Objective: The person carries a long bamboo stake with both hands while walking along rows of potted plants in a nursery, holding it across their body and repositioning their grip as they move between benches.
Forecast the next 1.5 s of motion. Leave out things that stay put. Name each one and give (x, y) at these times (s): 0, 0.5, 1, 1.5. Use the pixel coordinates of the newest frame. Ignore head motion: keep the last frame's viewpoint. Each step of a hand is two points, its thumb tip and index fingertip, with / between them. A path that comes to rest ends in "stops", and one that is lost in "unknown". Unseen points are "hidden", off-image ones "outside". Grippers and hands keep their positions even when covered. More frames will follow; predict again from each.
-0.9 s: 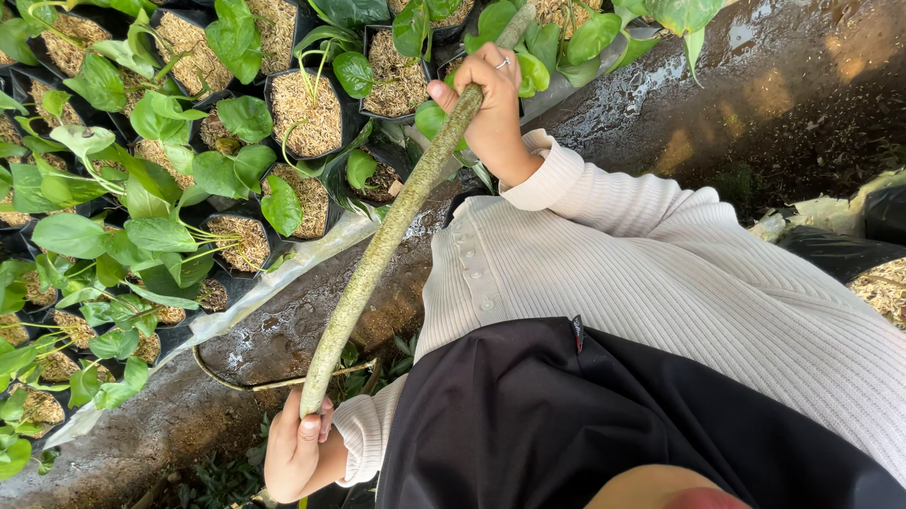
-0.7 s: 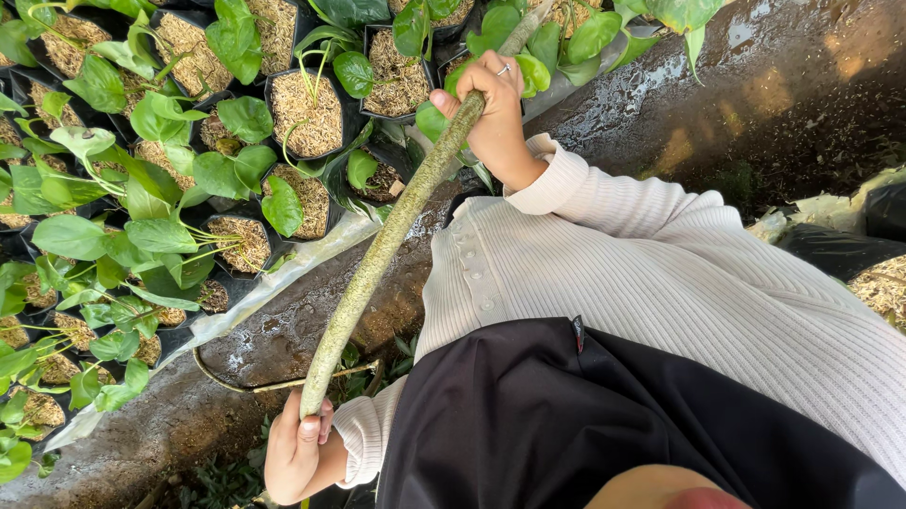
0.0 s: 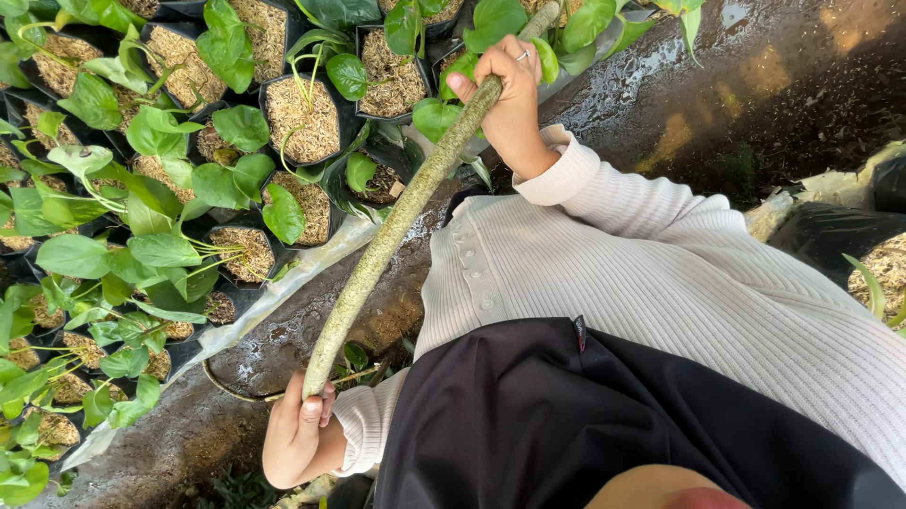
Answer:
right hand: (448, 80)/(487, 89) (449, 60)/(489, 72) (422, 67)/(463, 77) (424, 80)/(465, 86)

